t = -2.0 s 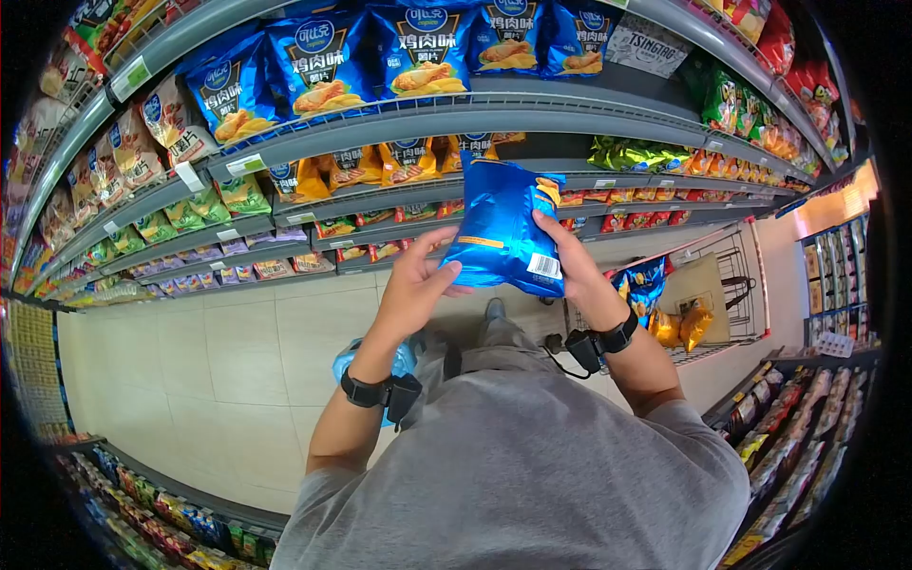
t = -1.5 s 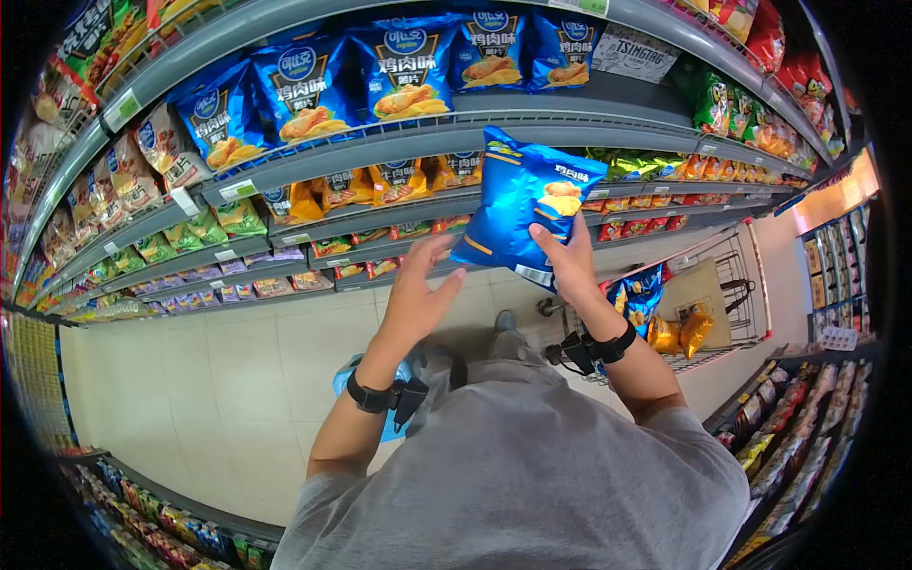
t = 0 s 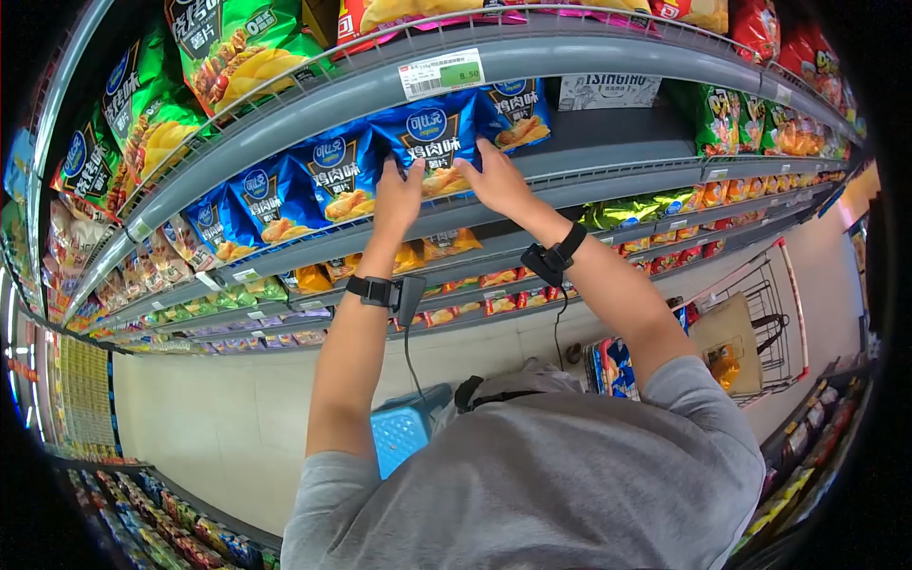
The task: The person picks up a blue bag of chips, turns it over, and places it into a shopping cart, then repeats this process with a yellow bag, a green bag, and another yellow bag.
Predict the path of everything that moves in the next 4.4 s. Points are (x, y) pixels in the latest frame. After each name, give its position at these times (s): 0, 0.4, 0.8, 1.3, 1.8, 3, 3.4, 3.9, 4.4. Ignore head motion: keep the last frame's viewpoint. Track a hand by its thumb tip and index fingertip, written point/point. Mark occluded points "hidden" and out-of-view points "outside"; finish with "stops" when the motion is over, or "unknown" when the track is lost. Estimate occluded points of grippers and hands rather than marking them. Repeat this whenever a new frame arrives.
yellow chip bag: (727, 365) (727, 365) (727, 365) (727, 365) (727, 366) (716, 333) (614, 377) (509, 371) (456, 366)
wire shopping cart with red trim: (720, 335) (720, 335) (720, 335) (720, 335) (717, 354) (706, 349) stops
left hand: (420, 165)/(393, 156) (434, 284)/(434, 262) (479, 369)/(485, 362) (570, 390)/(577, 384) (637, 394)/(638, 386) (631, 397)/(630, 392) (621, 351)/(630, 368) (499, 387)/(489, 351) (424, 378)/(413, 353)
right hand: (460, 162)/(478, 143) (543, 287)/(540, 278) (598, 406)/(594, 406) (675, 423)/(682, 422) (741, 367)/(744, 367) (736, 348)/(737, 348) (671, 412)/(672, 411) (531, 394)/(536, 362) (448, 387)/(452, 357)

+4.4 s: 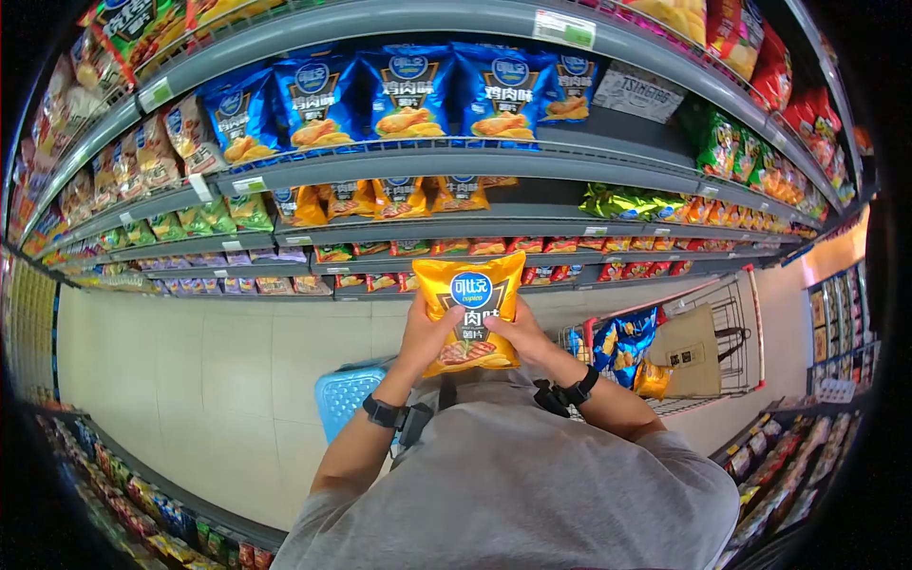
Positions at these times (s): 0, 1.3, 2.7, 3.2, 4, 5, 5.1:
yellow chip bag: (469, 312) (463, 294) (474, 291) (496, 263) (518, 266) (582, 259) (579, 251)
left hand: (460, 308)/(446, 283) (438, 285)/(440, 268) (452, 297)/(436, 272) (454, 301)/(451, 262) (481, 302)/(479, 268) (570, 270)/(564, 254) (564, 266)/(558, 248)
right hand: (484, 320)/(485, 292) (481, 291)/(475, 275) (494, 280)/(481, 276) (519, 256)/(501, 254) (538, 260)/(522, 260) (607, 260)/(597, 237) (603, 253)/(594, 230)

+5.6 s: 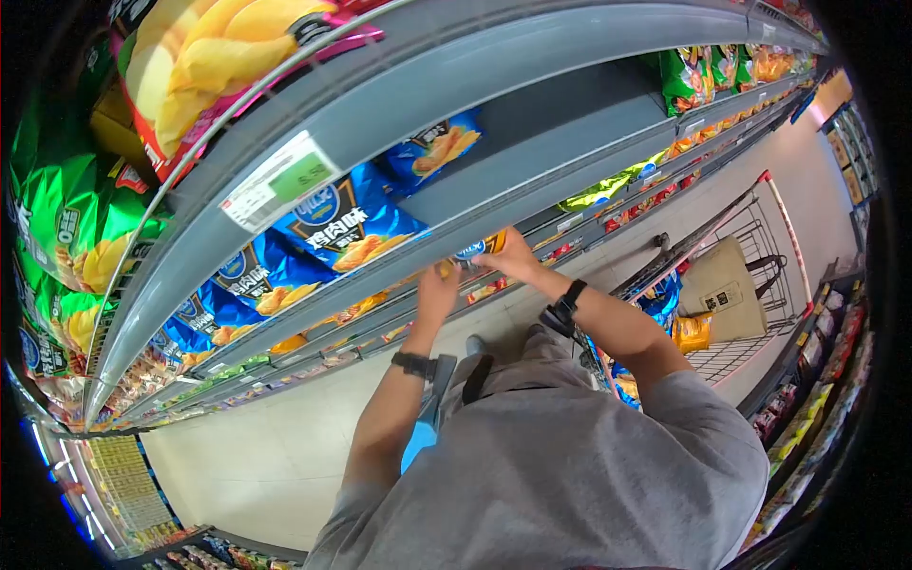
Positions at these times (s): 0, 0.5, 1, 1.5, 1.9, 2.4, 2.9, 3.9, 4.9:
blue chicken-flavor chip bag: hidden hidden (629, 322) (629, 322) (629, 322) (629, 317) (635, 321) (406, 391) (542, 316)
left hand: (460, 268)/(446, 249) (440, 263)/(433, 246) (455, 310)/(458, 289) (524, 332)/(529, 326) (549, 342)/(548, 337) (577, 350)/(577, 342) (533, 360)/(535, 348) (385, 397)/(386, 371) (548, 343)/(519, 305)
right hand: (478, 260)/(479, 231) (457, 231)/(459, 215) (517, 275)/(520, 269) (621, 374)/(618, 378) (628, 332)/(631, 329) (620, 324)/(614, 330) (642, 328)/(644, 329) (440, 411)/(438, 389) (572, 344)/(570, 299)

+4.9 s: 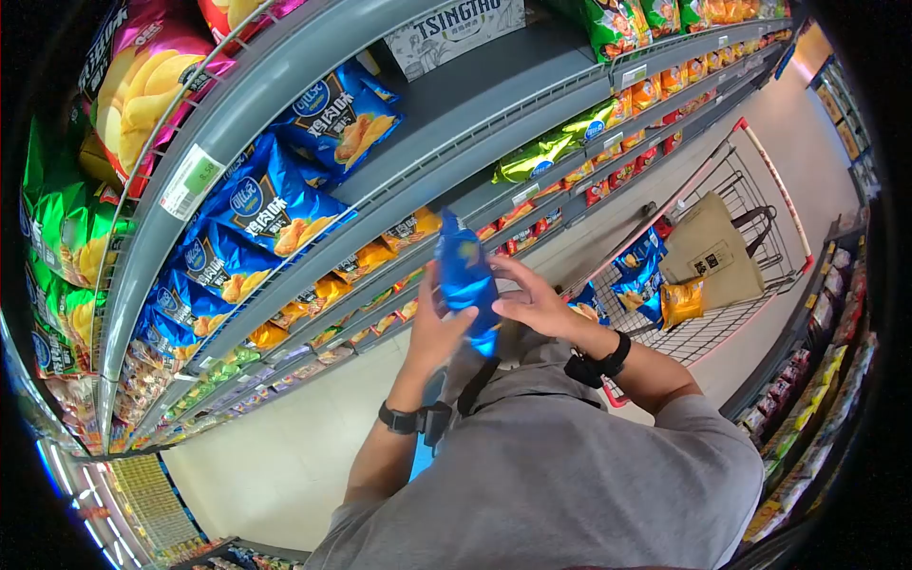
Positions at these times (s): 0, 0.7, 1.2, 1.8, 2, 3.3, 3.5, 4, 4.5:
blue chicken-flavor chip bag: (465, 281) (502, 269) (515, 246) (520, 252) (523, 242) (346, 133) (342, 140) stops
left hand: (475, 308)/(444, 272) (496, 313)/(473, 277) (476, 311)/(465, 275) (472, 301)/(474, 270) (475, 309)/(474, 271) (348, 190)/(299, 160) (340, 212)/(299, 175) (194, 474)/(158, 486) (178, 458)/(129, 448)
right hand: (496, 306)/(494, 262) (519, 274)/(517, 250) (537, 241)/(520, 240) unknown

